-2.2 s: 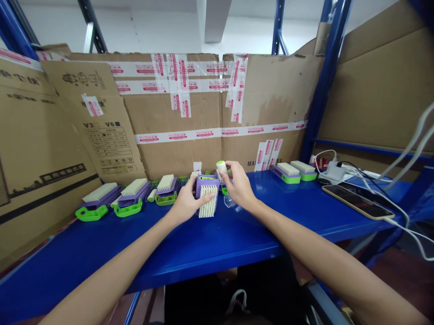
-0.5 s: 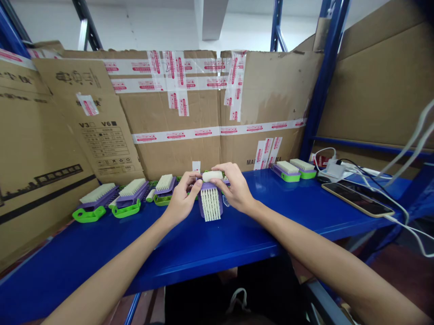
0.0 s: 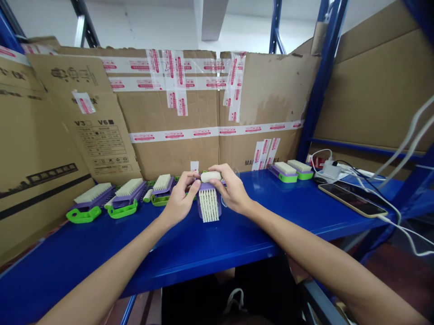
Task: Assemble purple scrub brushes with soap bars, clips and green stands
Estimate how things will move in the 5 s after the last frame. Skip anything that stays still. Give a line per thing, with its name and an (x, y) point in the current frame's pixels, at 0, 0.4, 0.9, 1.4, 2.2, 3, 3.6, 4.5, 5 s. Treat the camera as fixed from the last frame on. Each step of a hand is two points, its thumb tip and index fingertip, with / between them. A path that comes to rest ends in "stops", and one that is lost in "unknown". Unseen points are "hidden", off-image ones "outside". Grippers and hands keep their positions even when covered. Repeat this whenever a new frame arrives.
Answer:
white soap roller with green ends: (211, 177) (211, 176) (209, 177) (207, 179) (209, 178) (200, 177) stops
left hand: (199, 181)/(200, 179) (201, 182)/(201, 181) (203, 183)/(202, 181) (206, 187)/(204, 182) (205, 187)/(204, 184) (198, 182)/(198, 169) (198, 181)/(203, 173) (199, 181)/(200, 178) (199, 182)/(200, 179)

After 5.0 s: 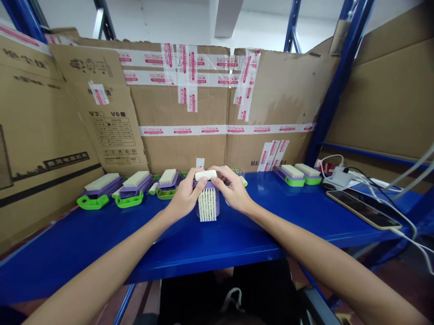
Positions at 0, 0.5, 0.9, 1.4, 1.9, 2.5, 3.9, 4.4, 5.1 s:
right hand: (211, 178)/(206, 170) (210, 181)/(203, 168) (211, 179)/(203, 167) (212, 181)/(210, 165) (212, 182)/(207, 169) (212, 183)/(207, 171) (211, 184)/(210, 180) (211, 184)/(211, 179) (228, 172)/(232, 177)

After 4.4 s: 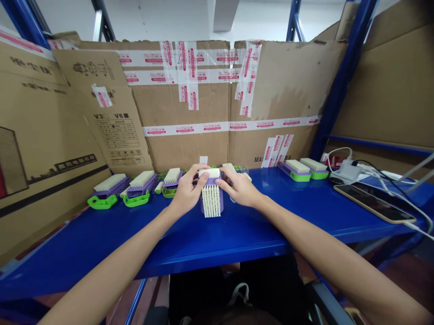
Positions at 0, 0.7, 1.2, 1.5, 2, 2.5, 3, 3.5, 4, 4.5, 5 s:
white soap roller with green ends: (210, 173) (209, 173) (210, 173) (209, 173) (209, 170) (208, 168) (208, 170) (210, 170) (212, 170) (208, 164) (210, 166)
left hand: (207, 173)/(210, 170) (209, 173)/(209, 176) (209, 173)/(209, 176) (207, 180)/(209, 172) (215, 181)/(206, 167) (209, 172)/(207, 167) (208, 172)/(208, 172) (216, 182)/(209, 172) (222, 195)/(214, 173) (213, 182)/(206, 173) (216, 185)/(207, 176)
right hand: (215, 181)/(216, 176) (232, 169)/(236, 173) (223, 188)/(227, 192) (222, 190)/(226, 194) (222, 192)/(222, 192) (221, 185)/(223, 188) (224, 180)/(223, 184) (225, 179)/(217, 169) (226, 177)/(219, 171) (220, 186)/(218, 182) (220, 189)/(219, 192)

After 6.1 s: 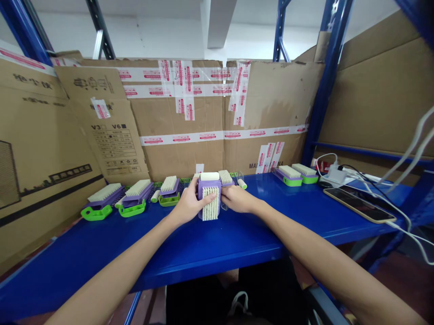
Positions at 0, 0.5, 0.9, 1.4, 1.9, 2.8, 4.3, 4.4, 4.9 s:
clear plastic clip cover: (226, 204) (227, 205) (226, 204) (225, 189) (228, 184) (227, 171) (218, 169) stops
left hand: (215, 194)/(208, 182) (214, 193)/(207, 179) (214, 192)/(206, 178) (214, 192)/(205, 179) (214, 192)/(205, 178) (215, 192)/(206, 177) (203, 180)/(209, 176) stops
right hand: (219, 196)/(215, 197) (219, 195)/(215, 196) (218, 198)/(213, 197) (222, 191)/(217, 184) (229, 174)/(226, 178) (224, 175)/(227, 164) (220, 177)/(222, 166) (219, 178)/(222, 167) (219, 181)/(220, 165)

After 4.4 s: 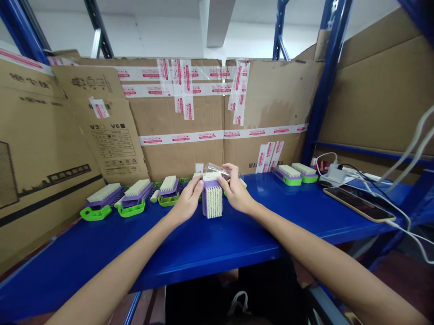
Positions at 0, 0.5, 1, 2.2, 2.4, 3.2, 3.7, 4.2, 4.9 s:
clear plastic clip cover: (218, 169) (218, 169) (213, 175) stops
left hand: (204, 180)/(210, 175) (204, 180)/(203, 176) (205, 181)/(204, 177) (206, 183)/(206, 171) stops
right hand: (220, 178)/(223, 167) (219, 180)/(220, 165) (219, 180)/(218, 164) (218, 182)/(213, 168) (218, 182)/(213, 170) (218, 181)/(214, 165) (218, 182)/(213, 167) stops

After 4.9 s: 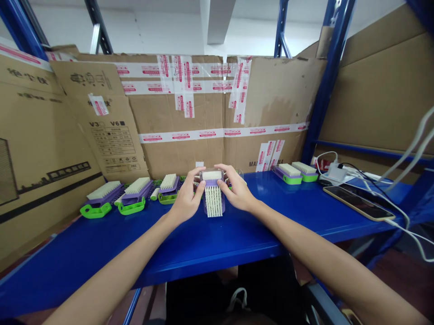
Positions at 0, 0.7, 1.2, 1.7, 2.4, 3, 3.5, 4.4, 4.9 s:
purple scrub brush: (214, 198) (214, 198) (214, 198) (213, 198) (213, 198) (213, 198) (210, 196) (203, 211) (202, 210)
white soap roller with green ends: (212, 175) (212, 175) (212, 175) (211, 175) (213, 175) (212, 175) (210, 174) (218, 183) (218, 183)
clear plastic clip cover: (212, 174) (212, 174) (212, 174) (211, 174) (213, 174) (212, 174) (210, 173) (218, 181) (218, 181)
left hand: (203, 181)/(204, 169) (204, 181)/(205, 168) (204, 181)/(205, 169) (204, 181)/(204, 168) (204, 182)/(204, 169) (203, 180)/(204, 168) (217, 194)/(206, 166) (208, 182)/(222, 192) (207, 181)/(218, 193)
right hand: (218, 181)/(214, 167) (218, 181)/(214, 167) (218, 182)/(214, 167) (218, 181)/(214, 167) (218, 182)/(214, 168) (217, 181)/(214, 168) (217, 180)/(213, 170) (218, 179)/(212, 182) (220, 175)/(214, 180)

